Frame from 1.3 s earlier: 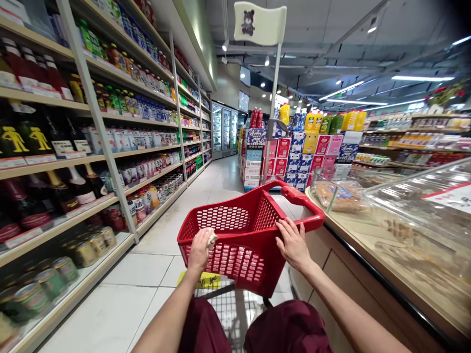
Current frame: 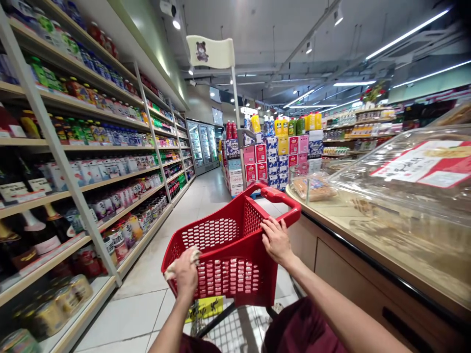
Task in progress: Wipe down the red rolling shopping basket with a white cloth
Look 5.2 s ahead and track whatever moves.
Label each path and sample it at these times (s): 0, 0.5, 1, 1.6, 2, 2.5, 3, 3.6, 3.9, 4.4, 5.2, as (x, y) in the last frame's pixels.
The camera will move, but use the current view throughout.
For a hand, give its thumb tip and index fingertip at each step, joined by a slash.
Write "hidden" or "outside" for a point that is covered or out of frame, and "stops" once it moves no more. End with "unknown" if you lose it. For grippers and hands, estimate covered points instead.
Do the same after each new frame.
white cloth: (184, 263) (266, 242) (283, 270) (282, 222) (278, 225) (276, 215) (252, 253) (204, 297) (195, 299) (186, 286) (187, 272)
left hand: (192, 261)/(196, 249) (263, 261)/(258, 235) (250, 287)/(258, 265) (250, 285)/(256, 266) (246, 284)/(251, 267) (238, 279)/(243, 261) (217, 290)/(224, 273) (165, 311)/(170, 295) (153, 326)/(157, 309) (189, 291)/(194, 285) (176, 319)/(182, 308)
right hand: (262, 238)/(255, 228) (259, 247)/(255, 236) (281, 259)/(270, 254) (287, 237)/(276, 231) (282, 239)/(273, 234) (280, 230)/(270, 225) (253, 267)/(244, 264) (199, 306)/(193, 306) (176, 317)/(175, 321) (193, 275)/(182, 272) (192, 300)/(184, 299)

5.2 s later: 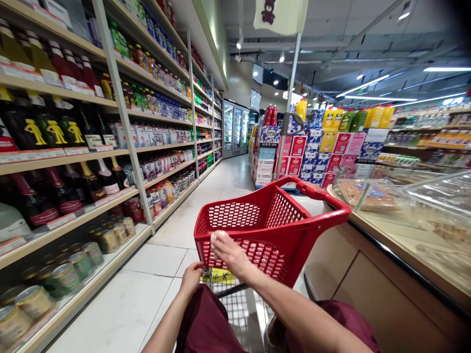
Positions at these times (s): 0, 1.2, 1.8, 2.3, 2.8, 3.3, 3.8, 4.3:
white cloth: (218, 239) (270, 243) (305, 221) (304, 213) (289, 217) (279, 220) (276, 221) (293, 216)
left hand: (204, 273)/(209, 267) (248, 266)/(256, 255) (259, 262)/(267, 252) (241, 251)/(243, 230) (240, 254)/(243, 232) (238, 255)/(243, 232) (238, 257)/(243, 232) (235, 257)/(238, 232)
right hand: (220, 264)/(213, 260) (272, 256)/(261, 246) (311, 243)/(301, 232) (298, 223)/(289, 214) (292, 228)/(282, 221) (280, 227)/(271, 221) (278, 228)/(270, 222) (286, 225)/(278, 216)

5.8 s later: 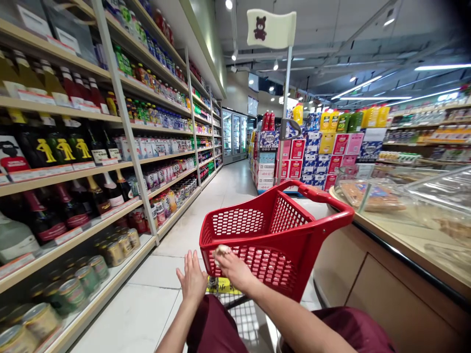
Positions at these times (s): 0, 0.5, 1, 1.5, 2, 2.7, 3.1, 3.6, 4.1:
white cloth: (222, 253) (247, 279) (248, 239) (270, 247) (294, 255) (297, 221) (297, 218) (314, 208) (329, 205)
left hand: (198, 272)/(195, 252) (213, 260)/(213, 240) (231, 263)/(233, 242) (249, 262)/(255, 241) (264, 260)/(272, 239) (258, 253)/(263, 234) (261, 250)/(263, 230) (259, 254)/(262, 231) (260, 257)/(261, 232)
right hand: (219, 269)/(213, 264) (240, 275)/(235, 273) (250, 260)/(242, 252) (270, 261)/(261, 251) (295, 260)/(284, 250) (301, 226)/(292, 219) (301, 222)/(291, 217) (317, 218)/(307, 214) (321, 215)/(311, 211)

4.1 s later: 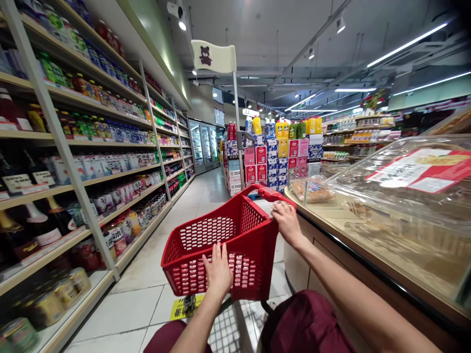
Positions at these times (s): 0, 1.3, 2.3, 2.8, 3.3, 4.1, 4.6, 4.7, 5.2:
white cloth: (277, 208) (259, 219) (254, 223) (216, 247) (175, 264) (244, 229) (274, 212) (267, 216) (283, 214)
left hand: (224, 271)/(224, 245) (208, 277)/(207, 252) (198, 278)/(196, 255) (188, 283)/(189, 259) (165, 296)/(160, 274) (193, 278)/(192, 256) (226, 263)/(229, 241) (230, 263)/(233, 240) (235, 262)/(238, 240)
right hand: (271, 218)/(264, 215) (259, 229)/(251, 223) (256, 229)/(250, 225) (220, 250)/(212, 245) (173, 275)/(168, 268) (244, 240)/(237, 234) (278, 218)/(270, 214) (277, 219)/(267, 216) (286, 229)/(274, 220)

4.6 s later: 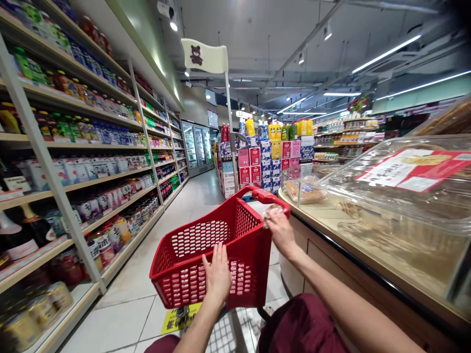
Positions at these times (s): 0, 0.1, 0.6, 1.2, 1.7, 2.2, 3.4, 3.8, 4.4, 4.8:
white cloth: (269, 214) (262, 219) (278, 216) (259, 261) (236, 272) (193, 270) (195, 272) (207, 256) (232, 256) (237, 238)
left hand: (220, 270)/(223, 246) (225, 269)/(228, 245) (230, 268)/(232, 245) (216, 283)/(221, 258) (201, 295)/(205, 268) (171, 307)/(172, 280) (170, 298)/(169, 273) (187, 288)/(189, 262) (206, 269)/(209, 249) (215, 272)/(219, 249)
right hand: (273, 221)/(265, 217) (272, 222)/(262, 218) (281, 231)/(269, 223) (264, 266)/(252, 261) (233, 275)/(224, 271) (194, 288)/(185, 281) (194, 285)/(186, 278) (207, 277)/(199, 271) (230, 267)/(226, 263) (237, 257)/(230, 249)

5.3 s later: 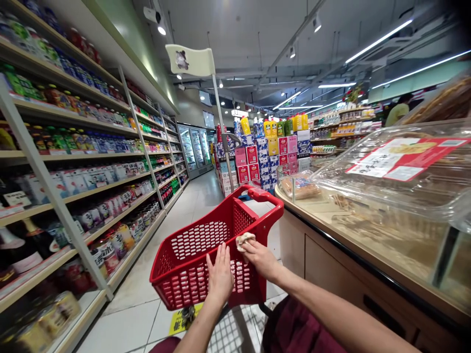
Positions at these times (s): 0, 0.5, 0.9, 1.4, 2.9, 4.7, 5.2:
white cloth: (244, 241) (279, 200) (275, 202) (259, 212) (264, 265) (159, 283) (165, 288)
left hand: (223, 268)/(228, 245) (215, 270)/(218, 246) (221, 268)/(223, 245) (221, 270)/(223, 246) (227, 279)/(231, 254) (170, 316)/(173, 299) (157, 319)/(159, 305)
right hand: (243, 245)/(235, 239) (274, 204)/(269, 204) (270, 208)/(262, 206) (256, 218)/(251, 215) (265, 254)/(258, 249) (166, 290)/(160, 286) (172, 301)/(166, 293)

